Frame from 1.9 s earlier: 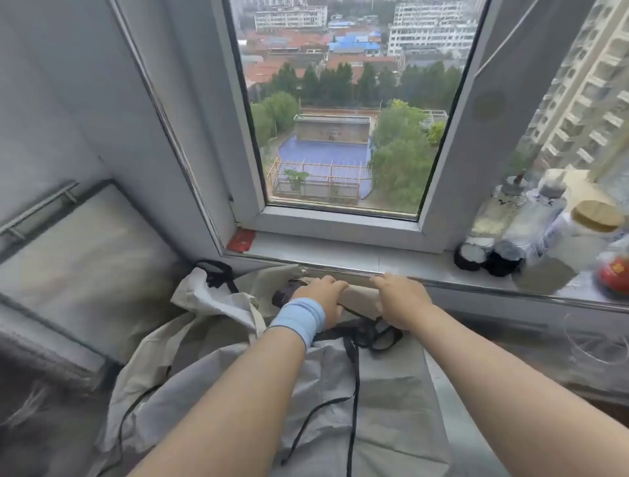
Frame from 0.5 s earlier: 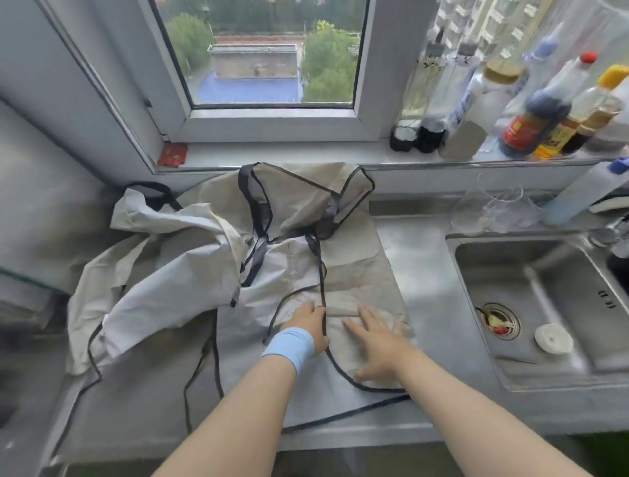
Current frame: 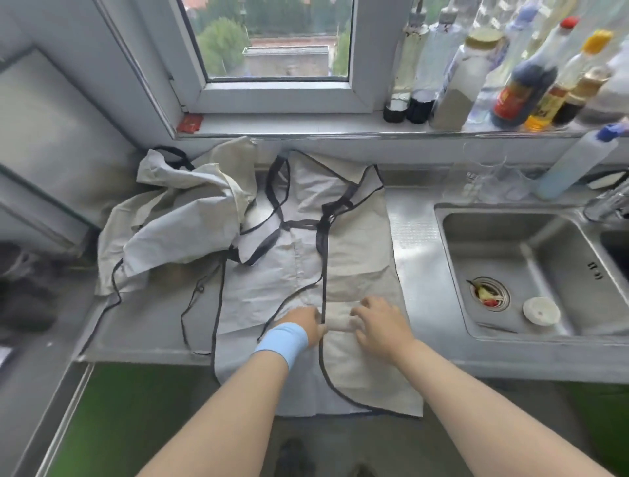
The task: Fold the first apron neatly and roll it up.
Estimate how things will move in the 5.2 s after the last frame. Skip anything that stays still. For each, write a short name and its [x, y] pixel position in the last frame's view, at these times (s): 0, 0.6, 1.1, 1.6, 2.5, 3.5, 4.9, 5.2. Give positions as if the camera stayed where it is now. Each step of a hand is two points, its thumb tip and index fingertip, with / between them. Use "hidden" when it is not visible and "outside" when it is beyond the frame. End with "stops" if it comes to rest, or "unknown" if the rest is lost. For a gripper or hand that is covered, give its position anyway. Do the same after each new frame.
beige apron with black trim and straps: [314, 285] [317, 288] [341, 280] [335, 258] [353, 236] [333, 257] [301, 256] [318, 264]
left hand: [325, 325]/[317, 316] [316, 350]/[305, 340] [348, 254]/[352, 241] [356, 186]/[353, 180] [343, 192]/[347, 193] [287, 234]/[293, 230] [262, 295]/[261, 304] [255, 290]/[258, 275]
right hand: [356, 327]/[352, 312] [375, 339]/[365, 303] [382, 265]/[371, 254] [369, 205]/[369, 201] [380, 177]/[383, 169] [327, 239]/[326, 217] [274, 271]/[266, 268] [346, 278]/[338, 274]

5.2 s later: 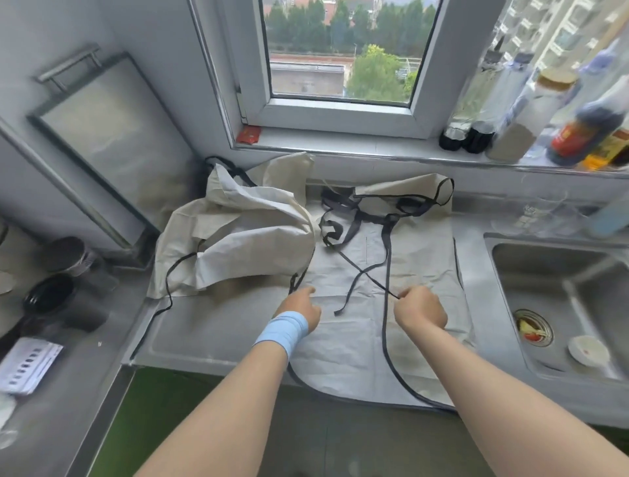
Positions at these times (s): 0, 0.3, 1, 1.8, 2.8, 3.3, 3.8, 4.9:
beige apron with black trim and straps: [378, 285] [379, 284] [403, 283] [440, 293] [422, 297] [393, 293] [366, 266] [362, 246]
left hand: [314, 307]/[314, 292] [302, 328]/[290, 311] [367, 309]/[354, 288] [429, 327]/[435, 312] [402, 341]/[407, 320] [364, 257]/[375, 257] [332, 205]/[337, 205] [331, 147]/[335, 154]
right hand: [408, 303]/[398, 298] [366, 316]/[358, 303] [385, 325]/[372, 306] [494, 347]/[488, 346] [465, 332]/[455, 313] [423, 261]/[409, 260] [351, 222]/[348, 206] [340, 185]/[339, 192]

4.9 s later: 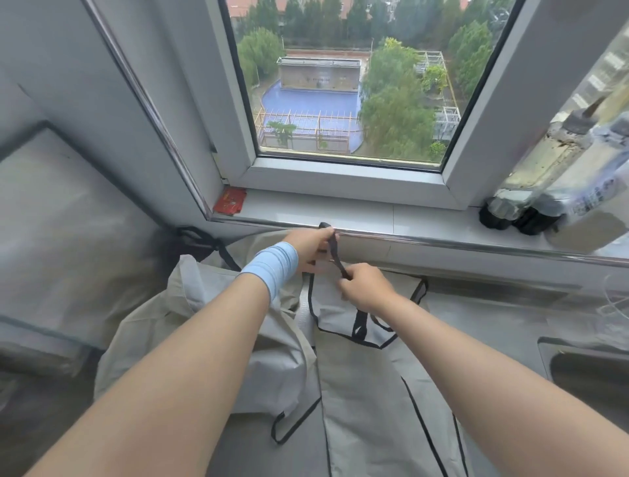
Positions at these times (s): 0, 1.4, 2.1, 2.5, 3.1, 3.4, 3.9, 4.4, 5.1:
beige apron with black trim and straps: [371, 388] [382, 381] [386, 366] [386, 380] [388, 374] [389, 362] [395, 390] [390, 421] [390, 413]
left hand: [333, 236]/[338, 244] [344, 267]/[360, 259] [365, 219]/[383, 219] [389, 306]/[382, 318] [372, 277]/[379, 274] [378, 243]/[381, 244] [377, 326]/[383, 332] [358, 378]/[362, 364] [346, 314]/[364, 308]
right hand: [343, 282]/[343, 291] [411, 307]/[397, 296] [426, 278]/[400, 267] [414, 306]/[412, 303] [396, 280]/[402, 278] [422, 262]/[415, 254] [430, 289]/[433, 264] [389, 377]/[395, 380] [407, 347]/[405, 327]

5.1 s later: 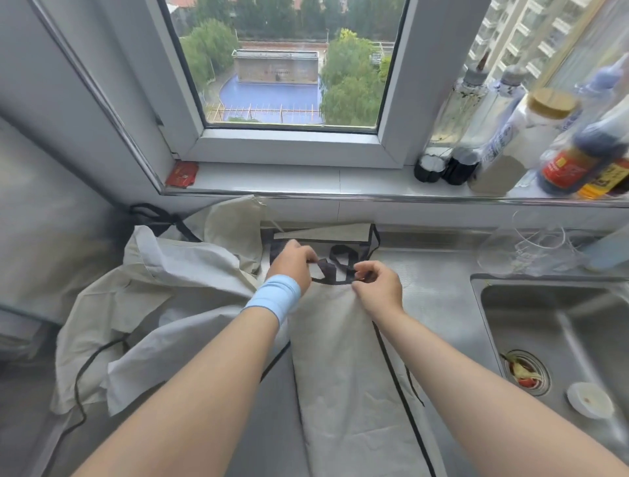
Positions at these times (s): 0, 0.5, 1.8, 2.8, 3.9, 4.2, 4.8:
beige apron with black trim and straps: [344, 344] [339, 354] [355, 360] [369, 385] [380, 455] [389, 441] [358, 354]
left hand: [301, 265]/[317, 259] [336, 335]/[329, 295] [388, 391]/[399, 378] [350, 454]/[355, 430] outside outside/[364, 437] [319, 322]/[323, 320]
right hand: [356, 287]/[353, 270] [332, 334]/[336, 301] [414, 371]/[400, 366] [431, 438]/[419, 405] outside outside [405, 323]/[404, 331]

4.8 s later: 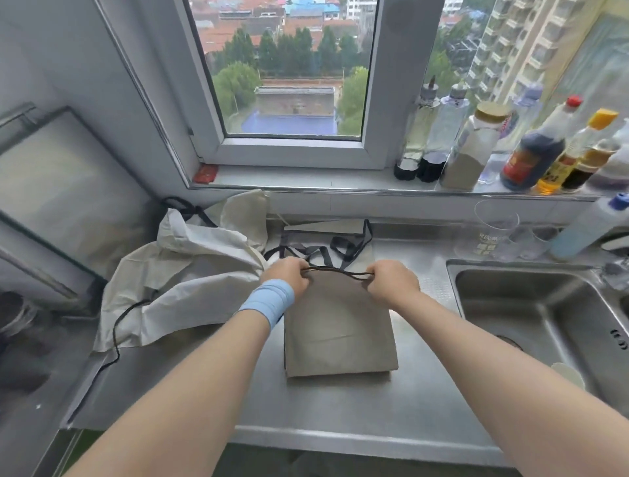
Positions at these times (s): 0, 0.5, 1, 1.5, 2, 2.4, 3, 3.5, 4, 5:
beige apron with black trim and straps: [336, 305] [331, 303] [332, 300] [348, 360] [345, 360] [339, 341] [338, 330] [340, 330] stops
left hand: [305, 277]/[309, 277] [317, 327]/[320, 302] [327, 383]/[331, 343] [326, 411]/[321, 398] [326, 335]/[329, 328] [292, 274]/[302, 268] [295, 232]/[293, 232] [317, 300]/[323, 294] [305, 241]/[310, 245] [321, 297]/[313, 308]
right hand: [375, 281]/[374, 288] [350, 321]/[345, 292] [357, 353]/[356, 349] [381, 403]/[392, 405] [362, 357]/[346, 338] [344, 290]/[348, 293] [369, 253]/[365, 252] [351, 296]/[338, 298] [362, 276]/[362, 282] [340, 270]/[340, 282]

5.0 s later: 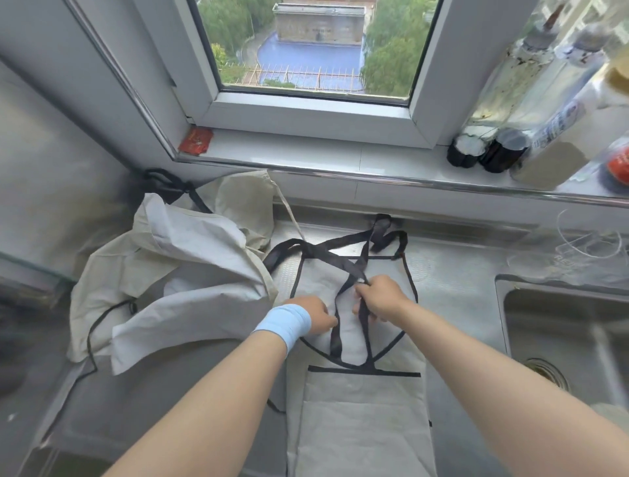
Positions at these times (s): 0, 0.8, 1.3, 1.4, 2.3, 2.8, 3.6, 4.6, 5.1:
beige apron with black trim and straps: [359, 369] [356, 385] [365, 414] [365, 408] [353, 465] [355, 403] [358, 349] [346, 356] [352, 362]
left hand: [334, 319]/[323, 329] [257, 372]/[262, 369] [317, 389]/[327, 396] [332, 424]/[342, 425] outside [315, 361]/[317, 354] [323, 275]/[338, 257] [328, 386]/[323, 334] [334, 415]/[337, 367]
right hand: [360, 285]/[359, 301] [314, 348]/[319, 355] [353, 376]/[341, 371] [361, 420]/[353, 415] outside [410, 377]/[396, 363] [395, 311]/[395, 306] [357, 368]/[373, 327] [368, 444]/[359, 384]

